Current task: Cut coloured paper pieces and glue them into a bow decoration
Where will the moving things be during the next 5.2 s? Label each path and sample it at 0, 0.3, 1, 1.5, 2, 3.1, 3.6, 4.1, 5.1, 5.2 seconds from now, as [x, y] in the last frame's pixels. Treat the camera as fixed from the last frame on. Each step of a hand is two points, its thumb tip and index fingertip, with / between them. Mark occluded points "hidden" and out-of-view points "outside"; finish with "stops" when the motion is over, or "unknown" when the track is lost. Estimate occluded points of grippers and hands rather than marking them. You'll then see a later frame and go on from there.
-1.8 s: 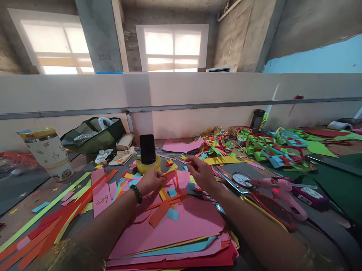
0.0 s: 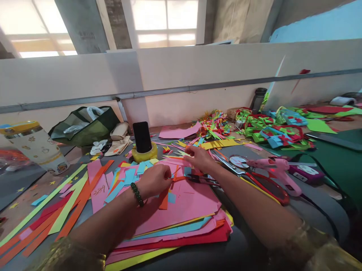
thin orange paper strip: [175, 172] [174, 173] [157, 162] [147, 140] [165, 155] [173, 174] [176, 180] [172, 176] [174, 165] [174, 164]
left hand: [169, 181]/[169, 182] [167, 179]/[168, 183] [162, 157]/[164, 162] [149, 136]/[153, 137] [166, 150]/[170, 151] [160, 144]/[162, 146] [169, 182]/[169, 186] [169, 180]/[168, 183] [179, 171]/[177, 165] [179, 172]/[178, 162]
right hand: [187, 156]/[185, 154] [183, 153]/[180, 150] [185, 170]/[181, 173] [186, 147]/[184, 146] [165, 165]/[165, 151] [178, 180]/[174, 169] [184, 183]/[178, 174] [181, 172]/[176, 165] [173, 166]/[174, 154] [172, 167]/[174, 155]

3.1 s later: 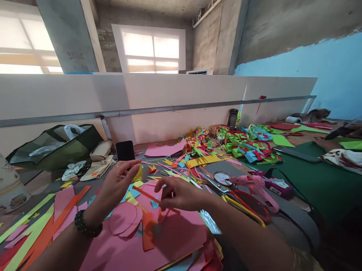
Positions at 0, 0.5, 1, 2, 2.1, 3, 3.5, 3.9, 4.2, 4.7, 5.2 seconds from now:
thin orange paper strip: [156, 200] [158, 208] [155, 203] [157, 189] [157, 188] [156, 188] [155, 192] stops
left hand: [142, 167]/[145, 167] [150, 213]/[151, 216] [151, 209]/[150, 212] [162, 196]/[160, 188] [162, 198]/[161, 186] [161, 190]/[158, 184] [161, 190]/[157, 181] [161, 189]/[158, 182] [157, 181]/[158, 180] [156, 181]/[159, 185] [154, 182]/[154, 185]
right hand: [161, 206]/[157, 194] [167, 212]/[161, 199] [164, 198]/[159, 189] [155, 191]/[158, 177] [155, 192]/[157, 177] [159, 199]/[157, 185] [160, 198]/[156, 187] [156, 201]/[157, 187] [156, 200]/[157, 186] [155, 201]/[154, 181] [156, 202]/[155, 177]

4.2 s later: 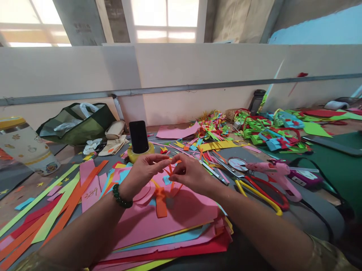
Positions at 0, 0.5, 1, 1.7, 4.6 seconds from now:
thin orange paper strip: [171, 169] [170, 168] [170, 170] [171, 171] [185, 215]
left hand: [172, 161]/[173, 160] [171, 160]/[174, 165] [169, 162]/[169, 165] [168, 154]/[168, 165] [192, 202]/[191, 196]
right hand: [171, 178]/[171, 166] [169, 179]/[169, 161] stops

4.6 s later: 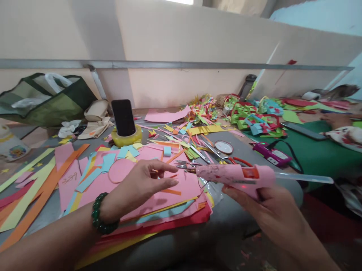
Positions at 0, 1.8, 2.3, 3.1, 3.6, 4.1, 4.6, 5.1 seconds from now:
pink hot glue gun: hidden [213, 192] [212, 193] [253, 149] [256, 151] [258, 153] stops
thin orange paper strip: [171, 192] [171, 192] [171, 192] [171, 192] [171, 192] [166, 175] [168, 178] [170, 179]
left hand: [179, 181]/[178, 176] [172, 225]/[175, 201] [172, 225]/[175, 203] [164, 181]/[164, 180] [160, 179]/[161, 185] [161, 167]/[159, 172] [168, 172]/[163, 176] [171, 171]/[173, 175]

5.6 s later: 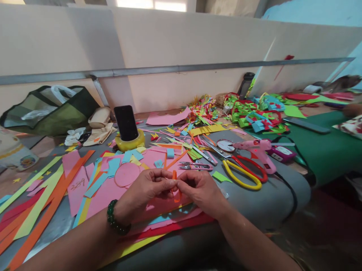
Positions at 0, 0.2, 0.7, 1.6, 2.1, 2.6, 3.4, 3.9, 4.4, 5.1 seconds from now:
thin orange paper strip: [175, 186] [174, 187] [173, 187] [173, 190] [172, 191] [156, 162] [168, 175] [162, 176] [169, 180] [170, 187]
left hand: [179, 181]/[177, 181] [180, 180]/[178, 187] [177, 180]/[175, 191] [179, 185]/[175, 193] [180, 187]/[177, 194] [161, 158]/[157, 162] [168, 176]/[175, 177] [162, 166]/[167, 165] [172, 180]/[166, 186] [174, 189]/[175, 192]
right hand: [175, 181]/[175, 189] [175, 181]/[177, 190] [175, 181]/[176, 189] [179, 175]/[181, 170] [184, 172]/[183, 170] [186, 165]/[186, 169] [184, 194]/[171, 194] [181, 183]/[183, 189] [174, 177]/[175, 183] [172, 180]/[171, 184]

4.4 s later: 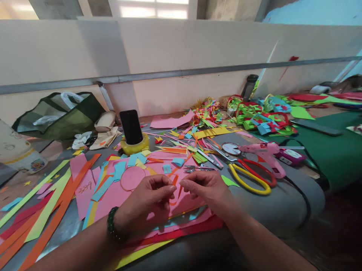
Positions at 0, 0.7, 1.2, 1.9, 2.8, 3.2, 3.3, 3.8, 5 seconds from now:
thin orange paper strip: [175, 185] [176, 192] [176, 197] [190, 185] [171, 175] [172, 182] [172, 184] [173, 193] [174, 191]
left hand: [178, 185]/[172, 191] [181, 194]/[181, 197] [181, 190]/[181, 205] [165, 168]/[166, 178] [158, 164]/[159, 168] [173, 179]/[175, 185] [176, 184]/[176, 192] [179, 191]/[175, 204] [176, 186]/[175, 196]
right hand: [181, 182]/[181, 188] [178, 184]/[177, 189] [177, 185]/[176, 185] [193, 169]/[197, 176] [184, 186]/[178, 176] [179, 180]/[178, 184] [179, 180]/[176, 183] [191, 169]/[188, 170] [179, 181]/[182, 190]

